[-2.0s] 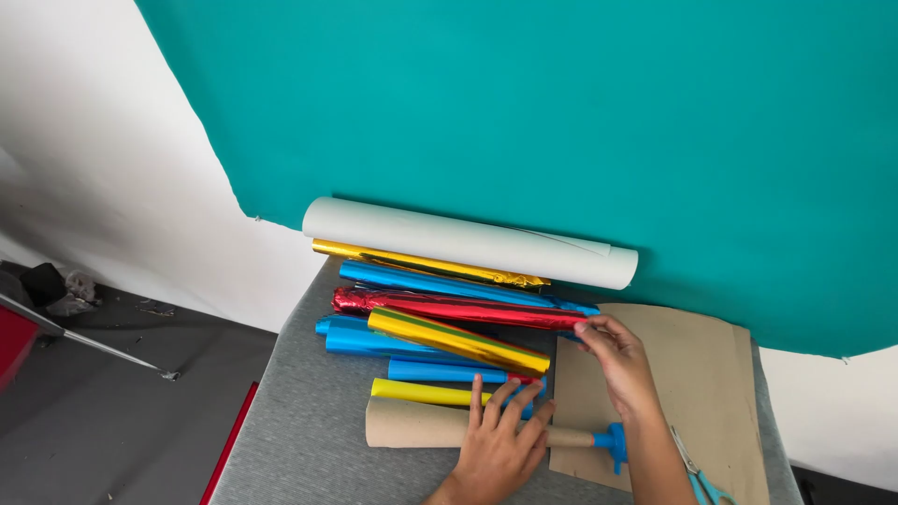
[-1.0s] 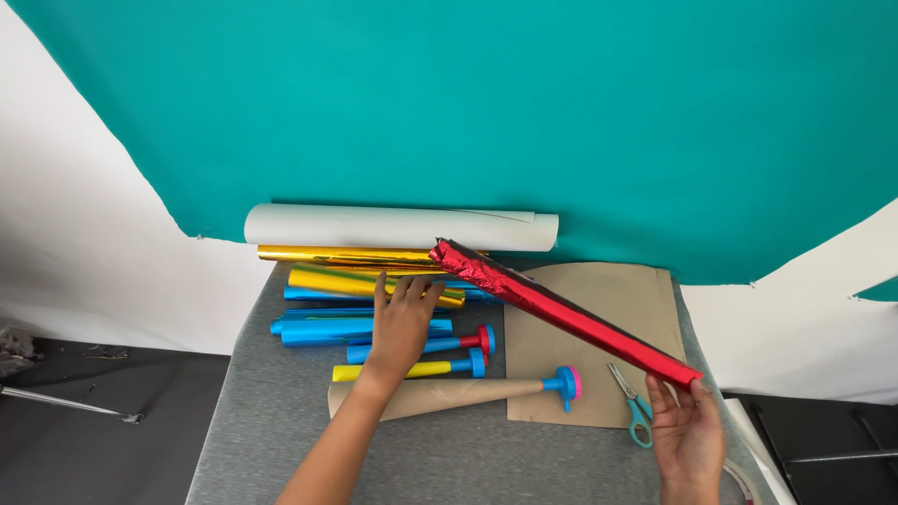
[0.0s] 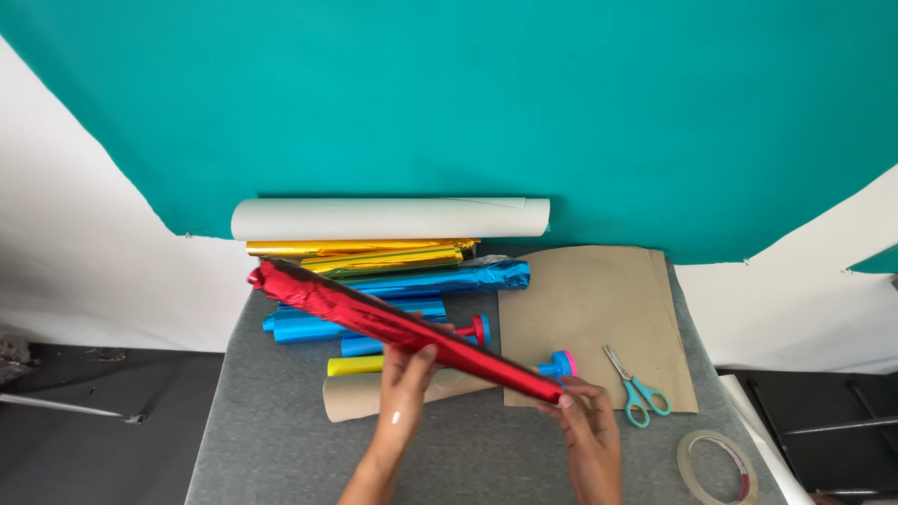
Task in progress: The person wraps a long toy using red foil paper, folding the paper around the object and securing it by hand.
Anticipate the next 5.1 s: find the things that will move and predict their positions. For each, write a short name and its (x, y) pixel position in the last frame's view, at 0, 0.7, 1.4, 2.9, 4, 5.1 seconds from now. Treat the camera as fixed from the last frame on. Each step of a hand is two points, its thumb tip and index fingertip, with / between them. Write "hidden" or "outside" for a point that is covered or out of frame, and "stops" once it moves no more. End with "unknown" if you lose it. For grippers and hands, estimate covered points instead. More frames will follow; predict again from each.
red foil paper: (404, 332) (463, 335) (450, 366) (430, 370) (454, 394) (511, 410)
cardboard toy horn with blue and pink mouthpiece: (449, 383) (449, 383) (449, 383) (449, 383) (634, 414) outside
left hand: (431, 347)/(422, 315) (496, 394)/(430, 340) (465, 442)/(447, 423) (324, 431)/(317, 368) (323, 397)/(331, 340) (517, 353)/(531, 309)
right hand: (569, 395)/(567, 390) (514, 404)/(516, 397) (527, 421)/(506, 436) (550, 401)/(565, 394) (583, 424)/(585, 418) outside

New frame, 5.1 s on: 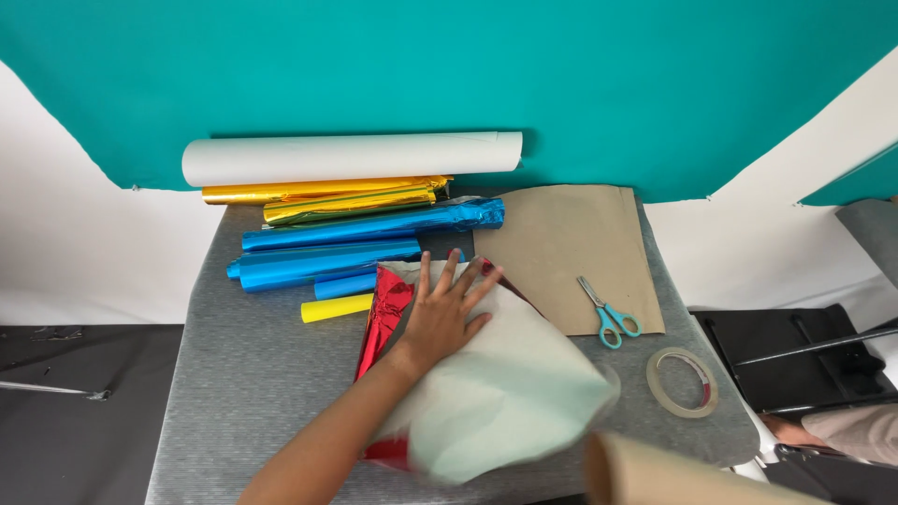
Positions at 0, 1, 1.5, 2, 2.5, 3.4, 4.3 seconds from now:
red foil paper: (484, 372) (433, 373) (428, 361) (466, 290) (464, 300) (440, 307) (431, 303)
cardboard toy horn with blue and pink mouthpiece: (688, 480) (516, 292) (455, 316) (444, 324) (456, 340) (421, 336) (411, 338)
left hand: (489, 315)/(502, 270) (430, 298)/(451, 294) (353, 293)/(362, 262) (366, 224)/(358, 193) (428, 394)/(418, 371) (455, 383)/(441, 366) (445, 382)/(423, 368)
right hand: (797, 482)/(799, 475) (510, 339)/(502, 344) (480, 373)/(507, 386) (461, 381)/(462, 375) (452, 427)/(468, 371) (443, 450)/(461, 432) (474, 440)/(458, 428)

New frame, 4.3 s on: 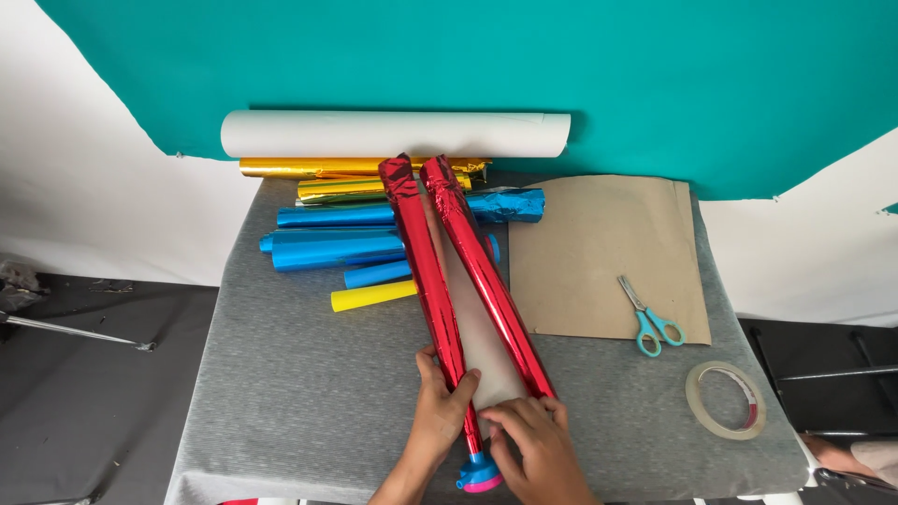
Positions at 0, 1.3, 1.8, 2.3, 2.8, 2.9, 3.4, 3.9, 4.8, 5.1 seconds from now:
red foil paper: (463, 288) (411, 264) (442, 257) (463, 240) (445, 239) (445, 235) (433, 232) (428, 143) (426, 206) (473, 205)
cardboard toy horn with blue and pink mouthpiece: (441, 323) (407, 298) (440, 292) (457, 275) (432, 274) (432, 270) (428, 263) (422, 184) (413, 241) (441, 236)
left hand: (471, 370)/(450, 353) (461, 352)/(448, 346) (485, 366)/(469, 348) (498, 364)/(474, 329) (491, 362)/(480, 335) (493, 358)/(480, 335) (489, 348)/(473, 329) (490, 275)/(466, 269) (504, 303)/(483, 290) (504, 310)/(488, 291)
right hand: (498, 433)/(482, 419) (479, 435)/(488, 412) (487, 425)/(491, 409) (498, 405)/(505, 387) (490, 409)/(496, 390) (486, 407)/(496, 389) (489, 396)/(499, 360) (490, 313)/(496, 291) (550, 269)/(615, 242) (610, 256)/(621, 247)

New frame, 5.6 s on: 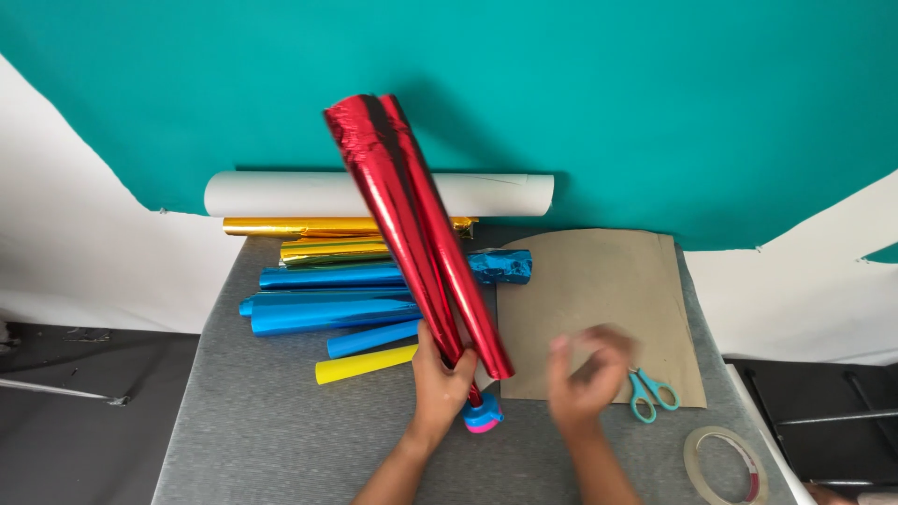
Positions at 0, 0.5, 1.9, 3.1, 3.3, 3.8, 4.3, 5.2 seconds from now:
red foil paper: (418, 238) (394, 221) (346, 254) (404, 246) (416, 246) (452, 252) (466, 252) (488, 263)
cardboard toy horn with blue and pink mouthpiece: (418, 274) (400, 263) (356, 286) (414, 281) (423, 281) (435, 280) (450, 281) (452, 279)
left hand: (472, 347)/(453, 318) (468, 337)/(443, 309) (475, 336)/(458, 319) (488, 345)/(477, 323) (496, 350)/(487, 325) (501, 354)/(493, 335) (501, 358)/(492, 335) (494, 358)/(481, 337)
right hand: (565, 338)/(583, 346) (461, 384)/(472, 377) (482, 356)/(486, 342) (514, 347)/(528, 317) (513, 340)/(524, 311) (592, 326)/(571, 336) (571, 321)/(572, 301) (628, 318)/(607, 323)

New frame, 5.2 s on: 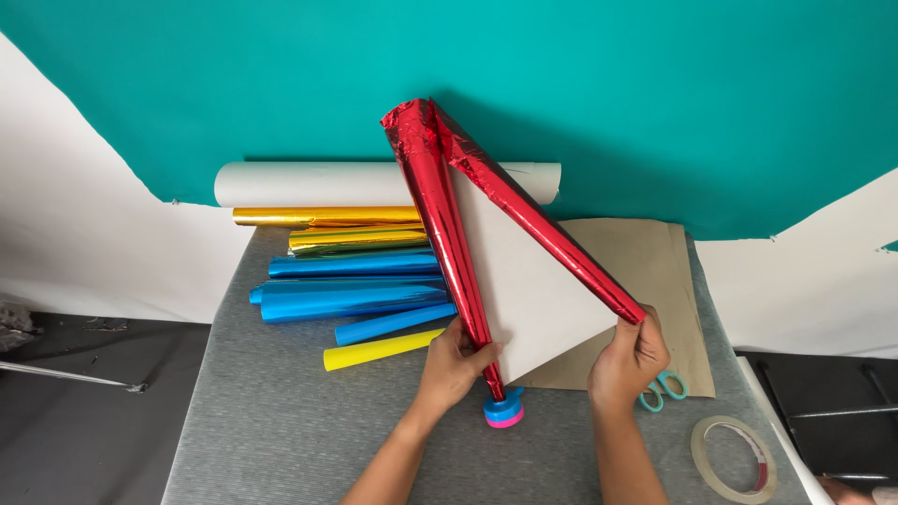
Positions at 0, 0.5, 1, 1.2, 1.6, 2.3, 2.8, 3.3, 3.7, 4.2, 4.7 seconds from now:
red foil paper: (491, 252) (495, 252) (356, 232) (340, 241) (334, 247) (361, 230) (359, 239) (373, 233) (367, 245) (408, 235) (505, 255)
cardboard toy horn with blue and pink mouthpiece: (455, 269) (467, 270) (369, 270) (352, 275) (345, 283) (370, 264) (373, 267) (386, 256) (378, 268) (415, 264) (492, 273)
left hand: (497, 347)/(484, 327) (503, 352)/(493, 335) (456, 320)/(444, 305) (461, 321)/(446, 310) (464, 320)/(452, 318) (468, 322)/(454, 297) (469, 321)/(459, 303) (468, 323)/(460, 298) (477, 327)/(471, 308) (482, 331)/(474, 313) (519, 369)/(514, 347)
right hand: (633, 307)/(612, 312) (610, 341)/(603, 389) (465, 359)/(473, 343) (472, 347)/(478, 337) (478, 345)/(480, 337) (477, 346)/(477, 326) (474, 348)/(480, 329) (476, 349)/(480, 328) (478, 347)/(485, 329) (494, 339)/(498, 328) (588, 315)/(575, 317)

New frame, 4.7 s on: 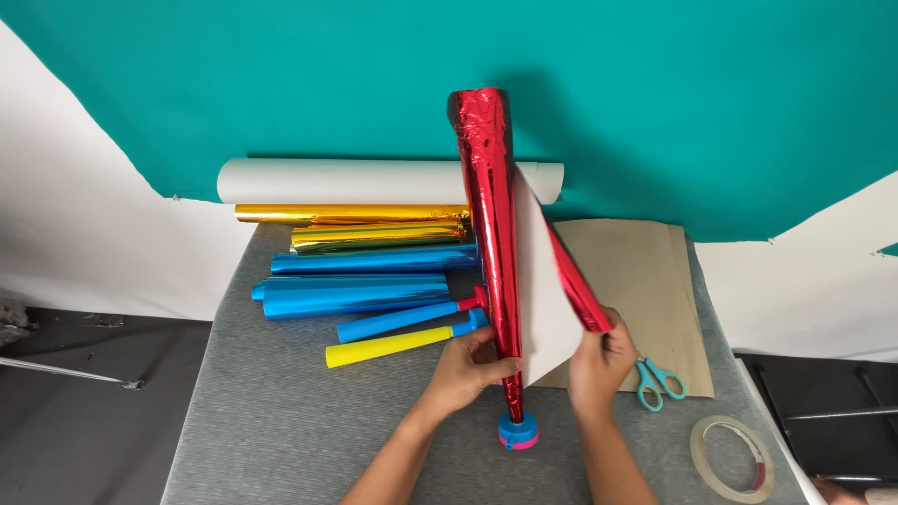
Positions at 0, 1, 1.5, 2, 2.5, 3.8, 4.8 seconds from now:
red foil paper: (512, 252) (557, 275) (500, 257) (536, 249) (560, 275) (592, 257) (567, 268)
cardboard toy horn with blue and pink mouthpiece: (500, 269) (525, 295) (501, 285) (527, 281) (550, 302) (569, 290) (546, 311)
left hand: (526, 365)/(521, 343) (523, 373)/(521, 360) (512, 368)/(510, 349) (523, 376)/(521, 367) (537, 383)/(544, 370) (513, 414)/(513, 399) (535, 385)/(521, 379)
right hand: (594, 312)/(582, 314) (650, 311)/(645, 361) (610, 311)/(605, 296) (531, 322)/(512, 302) (548, 329)/(529, 317) (545, 318)/(547, 300) (530, 327)/(519, 304)

